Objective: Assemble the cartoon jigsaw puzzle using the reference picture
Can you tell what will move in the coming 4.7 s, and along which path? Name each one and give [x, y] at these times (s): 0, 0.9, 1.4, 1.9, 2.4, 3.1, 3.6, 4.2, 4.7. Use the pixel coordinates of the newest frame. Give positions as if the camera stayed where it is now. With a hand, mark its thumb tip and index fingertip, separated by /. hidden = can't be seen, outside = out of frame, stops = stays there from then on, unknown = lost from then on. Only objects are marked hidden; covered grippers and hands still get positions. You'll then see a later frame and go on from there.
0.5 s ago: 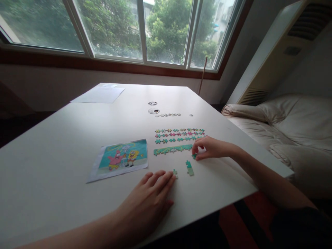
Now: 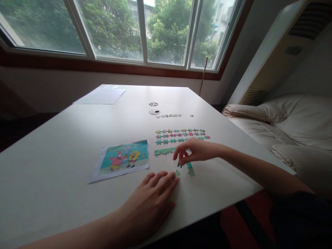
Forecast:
pale green corner puzzle piece: [191, 172] [191, 172] [190, 173] [188, 173] [197, 171] [201, 170] stops
pale green corner puzzle piece: [177, 174] [177, 174] [178, 174] [178, 173] [171, 175] [160, 179] [160, 182] stops
teal edge puzzle piece: [189, 165] [189, 165] [188, 166] [186, 166] [195, 164] [199, 164] stops
teal edge puzzle piece: [179, 164] [177, 168] [177, 167] [177, 166] [170, 169] [159, 173] stops
teal edge puzzle piece: [224, 152] [224, 152] [224, 152] [224, 152] [224, 152] [224, 152] [224, 153] [227, 154] [198, 154]
left hand: [170, 201]/[180, 181] [169, 201]/[179, 181] [170, 202]/[181, 180] [171, 202]/[182, 179] [161, 201]/[174, 183] [141, 197]/[162, 188] [141, 198]/[161, 188] [144, 195]/[157, 186] [150, 190]/[161, 181]
right hand: [182, 165]/[177, 162] [182, 164]/[180, 160] [193, 176]/[190, 165] [191, 173]/[187, 165] [201, 172]/[196, 167] [205, 170]/[199, 165] [226, 154]/[223, 152] [228, 157]/[227, 154] [201, 157]/[199, 156]

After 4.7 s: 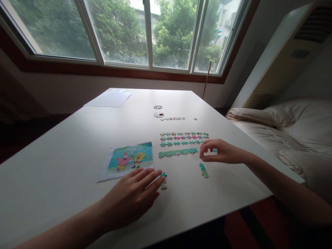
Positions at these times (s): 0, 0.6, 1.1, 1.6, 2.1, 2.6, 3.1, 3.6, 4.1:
pale green corner puzzle piece: [164, 185] [166, 187] [166, 187] [165, 186] [164, 186] [165, 186] [168, 194] stops
teal edge puzzle piece: [164, 176] [165, 178] [165, 178] [165, 177] [163, 177] [164, 177] [169, 184] stops
teal edge puzzle piece: [202, 157] [164, 169] [164, 170] [164, 170] [162, 170] [163, 170] [169, 174] [169, 176] [169, 178]
teal edge puzzle piece: [214, 150] [214, 150] [214, 150] [214, 150] [214, 150] [215, 148] [187, 151] [169, 167] [169, 171]
left hand: [154, 191]/[165, 182] [156, 197]/[166, 188] [156, 198]/[166, 188] [156, 199]/[166, 188] [156, 197]/[165, 187] [155, 197]/[164, 186] [154, 204]/[169, 186] stops
right hand: [204, 161]/[202, 159] [166, 169]/[163, 167] [165, 169]/[163, 167] [185, 151]/[183, 151] [225, 147]/[220, 145] [217, 154]/[214, 149] [190, 153]/[187, 152] [169, 170]/[169, 166] [169, 166]/[171, 164]

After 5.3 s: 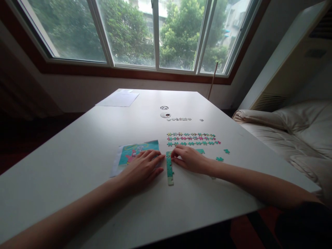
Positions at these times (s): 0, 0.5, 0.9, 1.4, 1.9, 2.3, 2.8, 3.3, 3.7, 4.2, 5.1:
teal edge puzzle piece: [226, 151] [226, 151] [226, 151] [226, 151] [226, 151] [226, 151] [226, 151] [223, 151] [212, 156] [210, 163] [207, 163]
left hand: [161, 168]/[166, 158] [162, 168]/[167, 158] [162, 168]/[168, 159] [161, 169]/[167, 159] [190, 194]/[199, 186] [212, 190]/[217, 179] [211, 191]/[216, 182] stops
right hand: [174, 159]/[173, 159] [173, 159]/[173, 159] [173, 158]/[171, 158] [188, 152]/[185, 153] [225, 162]/[222, 158] [225, 161]/[224, 157] [229, 155]/[227, 151] [225, 153]/[226, 151] [216, 159]/[211, 156] [215, 164]/[211, 160] [209, 163]/[209, 162]

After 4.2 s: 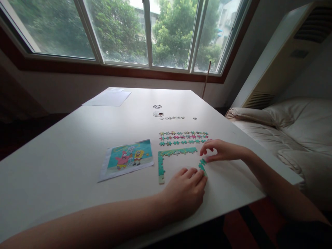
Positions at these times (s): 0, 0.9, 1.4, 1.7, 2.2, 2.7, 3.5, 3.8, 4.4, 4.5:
teal edge puzzle piece: [212, 158] [212, 158] [212, 158] [211, 157] [205, 155] [201, 158] [199, 159] [199, 159] [198, 155] [198, 155]
right hand: [207, 162]/[203, 158] [201, 162]/[201, 161] [211, 154]/[212, 152] [214, 161]/[213, 156] [209, 157]/[209, 156] [204, 160]/[200, 157] [203, 163]/[201, 156] [202, 163]/[200, 157] [200, 157]/[199, 154] [199, 155]/[198, 152]

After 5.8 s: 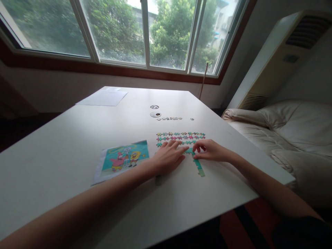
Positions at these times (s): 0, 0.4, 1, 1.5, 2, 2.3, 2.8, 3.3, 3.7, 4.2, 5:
left hand: [184, 156]/[189, 148] [186, 156]/[191, 150] [185, 158]/[190, 147] [155, 172]/[159, 154] [158, 177]/[159, 155] [158, 178]/[159, 155] [160, 180]/[158, 155] [161, 182]/[159, 155] [161, 182]/[159, 155] [160, 181]/[159, 155] [154, 172]/[157, 158]
right hand: [195, 158]/[195, 154] [195, 157]/[195, 153] [198, 152]/[196, 151] [204, 174]/[191, 148] stops

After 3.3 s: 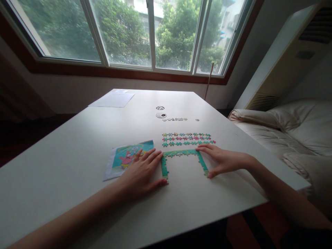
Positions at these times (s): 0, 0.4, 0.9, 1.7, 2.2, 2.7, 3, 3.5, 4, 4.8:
dark patterned puzzle piece: [197, 120] [197, 120] [197, 120] [197, 120] [198, 120] [206, 137] [209, 150] stops
pale patterned puzzle piece: [186, 120] [186, 120] [186, 120] [186, 120] [186, 120] [186, 120] [186, 120] [186, 120] [185, 119] [213, 147]
left hand: [167, 180]/[164, 155] [167, 181]/[165, 155] [166, 180]/[165, 155] [160, 171]/[163, 158] stops

